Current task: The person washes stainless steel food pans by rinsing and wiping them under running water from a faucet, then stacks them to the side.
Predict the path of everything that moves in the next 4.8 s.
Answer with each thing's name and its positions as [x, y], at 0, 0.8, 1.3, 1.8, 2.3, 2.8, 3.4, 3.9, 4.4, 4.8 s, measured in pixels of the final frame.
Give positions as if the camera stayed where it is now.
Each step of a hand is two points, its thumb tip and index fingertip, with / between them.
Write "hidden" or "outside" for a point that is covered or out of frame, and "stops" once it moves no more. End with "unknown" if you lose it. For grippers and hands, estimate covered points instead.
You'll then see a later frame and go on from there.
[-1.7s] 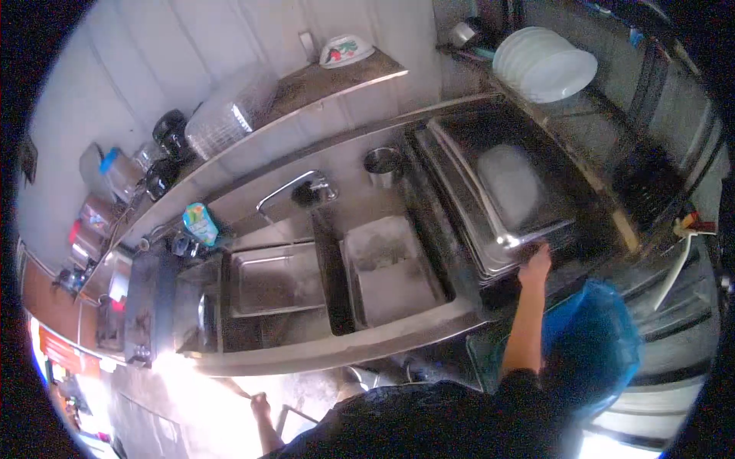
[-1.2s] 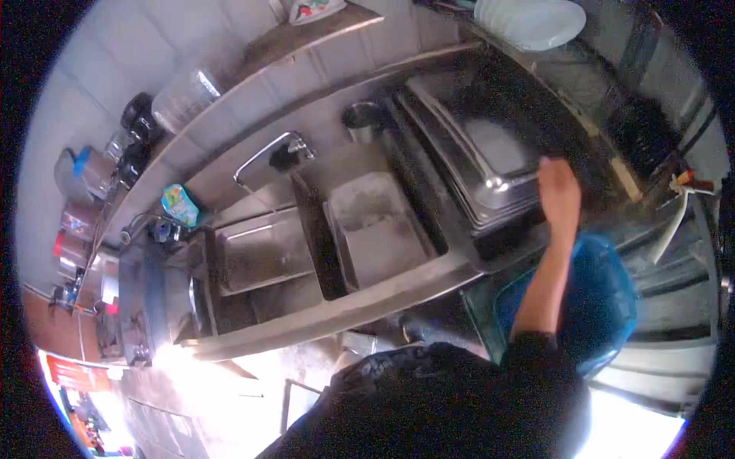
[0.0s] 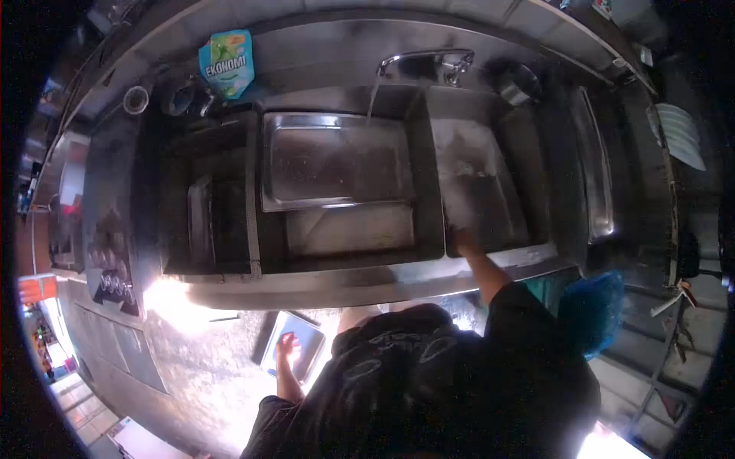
deep stainless steel food pan: [477, 186] [495, 180] [518, 176] [544, 232] [314, 236] [404, 236] [382, 225] [378, 210] [380, 202] [369, 183]
stainless steel food pan: hidden hidden hidden hidden hidden hidden [339, 307] [336, 277] [325, 272] [352, 293]
left hand: [294, 333]/[294, 331] [275, 297]/[280, 297] [299, 347]/[301, 338] [285, 304]/[287, 299] [308, 354]/[305, 347] [245, 306]/[248, 302] [300, 220]/[302, 205] [281, 176]/[301, 179] [288, 170]/[297, 175] [279, 155]/[290, 156]
right hand: [446, 231]/[447, 234] [488, 152]/[503, 150] [569, 117]/[577, 136] [716, 271]/[713, 251] [340, 184]/[355, 177] [310, 237]/[308, 226] [302, 225]/[295, 215] [329, 188]/[330, 180] [320, 180]/[323, 172] [342, 260]/[365, 250]

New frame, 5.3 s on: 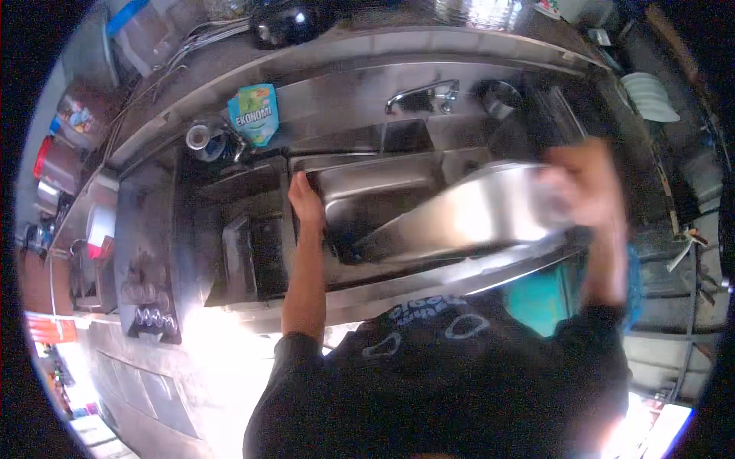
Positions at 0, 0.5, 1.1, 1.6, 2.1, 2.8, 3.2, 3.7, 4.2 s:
deep stainless steel food pan: [379, 197] [374, 217] [383, 267] [389, 253] [391, 253] [377, 174] [407, 176] [402, 175] [401, 150]
stainless steel food pan: [471, 216] [573, 180] [506, 213] [496, 203] [482, 200] [469, 210] stops
left hand: [300, 175]/[309, 182] [292, 204]/[305, 205] [296, 282]/[317, 271] [304, 262]/[322, 256] [307, 270]/[323, 263] [265, 138]/[282, 130] [321, 241]/[325, 235] [317, 190]/[319, 195] [315, 164]/[320, 164]
right hand: [536, 179]/[546, 184] [670, 170]/[663, 176] [502, 216]/[515, 214] [504, 249]/[511, 245] [486, 246]/[486, 243] [450, 159]/[450, 150] [496, 190]/[480, 180] [480, 187]/[461, 186] [471, 155]/[468, 158]

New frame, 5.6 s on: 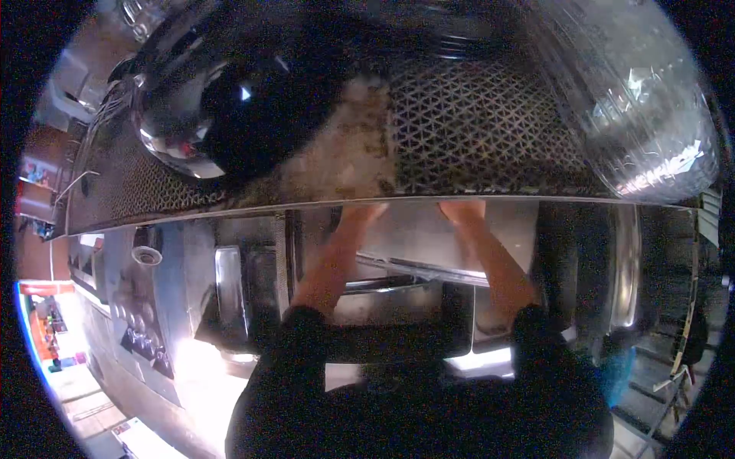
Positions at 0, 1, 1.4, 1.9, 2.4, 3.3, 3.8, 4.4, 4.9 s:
deep stainless steel food pan: [431, 238] [435, 236] [434, 239] [436, 229] [439, 240] [460, 220] [449, 219] stops
left hand: [391, 189]/[384, 177] [386, 213]/[362, 194] [376, 248]/[343, 234] [378, 186]/[357, 181] [426, 182]/[412, 159] [392, 212]/[372, 184] [388, 205]/[368, 180] [380, 200]/[364, 177] [386, 199]/[368, 175]
right hand: [436, 190]/[445, 173] [439, 185]/[453, 168] [437, 191]/[451, 175] [438, 182]/[453, 168] [446, 188]/[457, 180] [399, 176]/[415, 154] [516, 224]/[536, 209] [423, 266]/[422, 242] [492, 177]/[522, 178]

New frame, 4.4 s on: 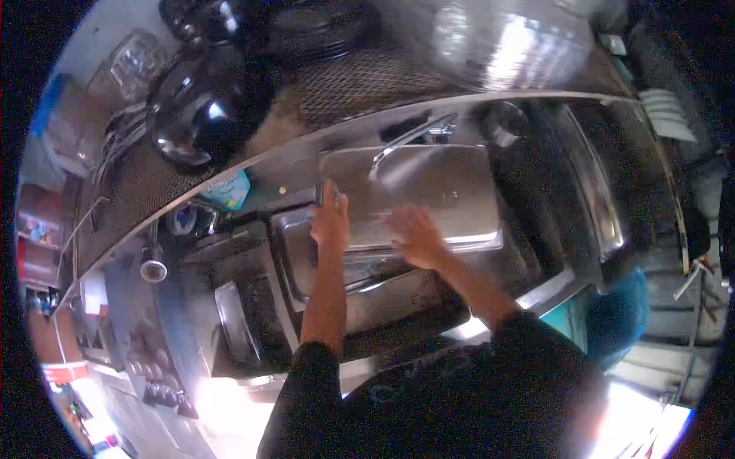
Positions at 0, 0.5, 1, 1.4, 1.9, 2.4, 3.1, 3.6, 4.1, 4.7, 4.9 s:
deep stainless steel food pan: [411, 197] [408, 198] [411, 198] [407, 196] [412, 199] [407, 196] [402, 206] [401, 201] [407, 207] [377, 218] [346, 222]
left hand: [343, 199]/[325, 184] [347, 196]/[327, 180] [340, 197]/[323, 180] [344, 194]/[326, 178] [343, 198]/[330, 177] [339, 195]/[324, 178] [327, 251]/[323, 246] [376, 260]/[368, 255] [312, 245]/[327, 234] [271, 269]/[286, 247] [249, 290]/[264, 272]
right hand: [394, 244]/[387, 223] [434, 151]/[461, 144] [373, 232]/[365, 206] [464, 191]/[490, 176] [346, 187]/[351, 159] [473, 199]/[488, 178] [324, 193]/[325, 167] [328, 193]/[328, 170] [378, 190]/[374, 174] [467, 218]/[468, 215] [433, 196]/[435, 189]

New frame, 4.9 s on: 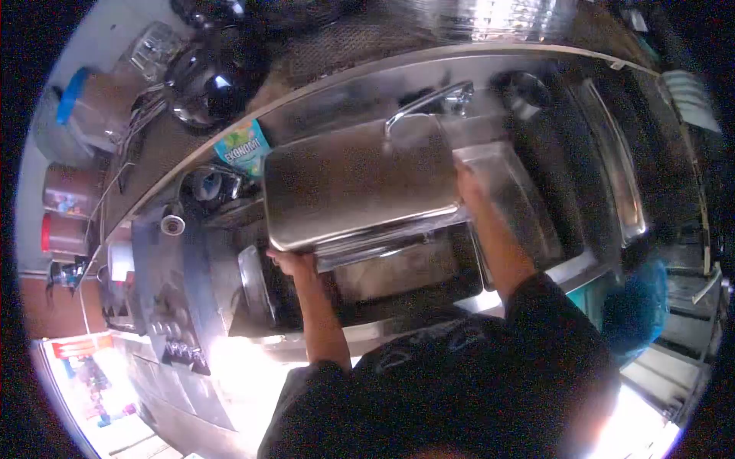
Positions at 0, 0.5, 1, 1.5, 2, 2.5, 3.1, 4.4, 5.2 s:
deep stainless steel food pan: [362, 186] [289, 226] [293, 245] [435, 238] [432, 207] [432, 190] [436, 185] [471, 201] [473, 205]
chrome swivel faucet spout: [425, 100] [425, 100] [425, 100] [425, 100] [425, 100] [427, 104] [478, 125] stops
left hand: [265, 249]/[282, 233] [243, 339]/[247, 312] [253, 310]/[249, 295] [315, 261]/[313, 241] [341, 187]/[339, 168] [406, 126]/[405, 124] [338, 200]/[331, 194] [356, 201]/[373, 193] [387, 216]/[392, 214]
right hand: [451, 164]/[454, 158] [390, 158]/[383, 163] [416, 146]/[396, 149] [583, 174]/[559, 163] [539, 228]/[524, 222] [517, 216]/[517, 205] [475, 194]/[492, 174] [395, 195]/[392, 185] [395, 152]/[400, 135]

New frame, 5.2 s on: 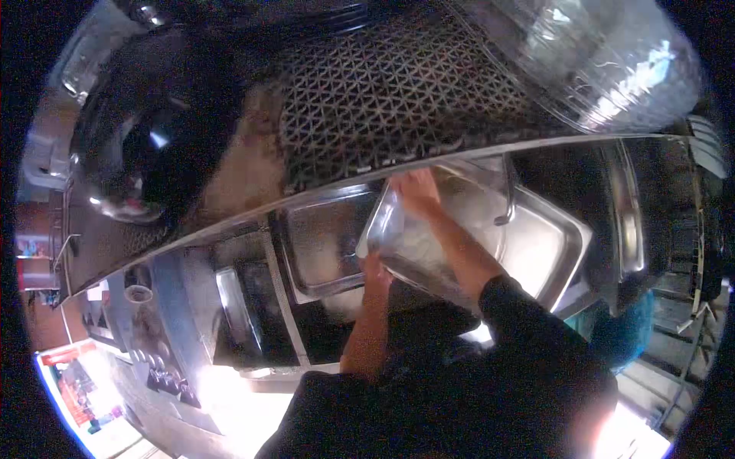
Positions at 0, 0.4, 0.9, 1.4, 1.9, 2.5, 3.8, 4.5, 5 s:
deep stainless steel food pan: [477, 235] [482, 249] [489, 236] [488, 240] [470, 262] [460, 264] [311, 257] [325, 237] [366, 248]
left hand: [382, 245]/[387, 240] [397, 292]/[403, 285] [417, 295]/[412, 285] [425, 302]/[417, 292] [407, 333]/[406, 330] [375, 312]/[378, 308] [250, 357]/[231, 347] [256, 320]/[258, 300] [284, 290]/[292, 266]
right hand: [396, 176]/[403, 155] [424, 206]/[425, 183] [400, 192]/[406, 179] [397, 276]/[386, 257] [428, 201]/[427, 182] [550, 235]/[551, 227] [412, 203]/[410, 197] [456, 171]/[455, 179] [567, 216]/[545, 201]

